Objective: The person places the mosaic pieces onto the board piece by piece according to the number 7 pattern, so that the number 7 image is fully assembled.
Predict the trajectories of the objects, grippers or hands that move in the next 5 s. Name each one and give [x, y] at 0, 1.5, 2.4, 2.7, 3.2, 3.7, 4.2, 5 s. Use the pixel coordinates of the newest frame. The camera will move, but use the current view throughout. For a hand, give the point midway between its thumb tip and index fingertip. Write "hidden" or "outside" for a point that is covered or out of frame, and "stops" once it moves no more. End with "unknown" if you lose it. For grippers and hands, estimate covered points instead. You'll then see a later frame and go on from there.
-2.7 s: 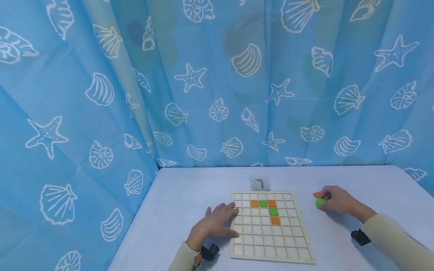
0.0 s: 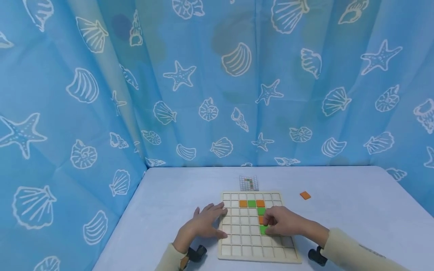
orange square mosaic tile: [305, 195] [305, 193] [304, 193] [304, 193] [306, 191] [289, 193] [271, 209] [267, 240]
right hand: [266, 225] [302, 192] [302, 193] [302, 192] [303, 191] [288, 193] [271, 205] [266, 232]

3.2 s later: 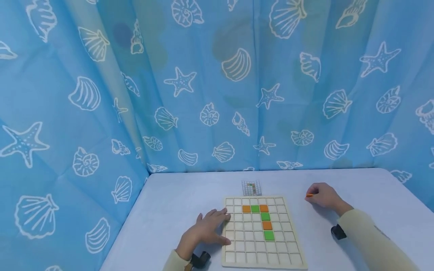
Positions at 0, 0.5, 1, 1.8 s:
orange square mosaic tile: [310, 195] [293, 197] [275, 213] [271, 246]
right hand: [307, 195] [291, 197] [274, 210] [271, 238]

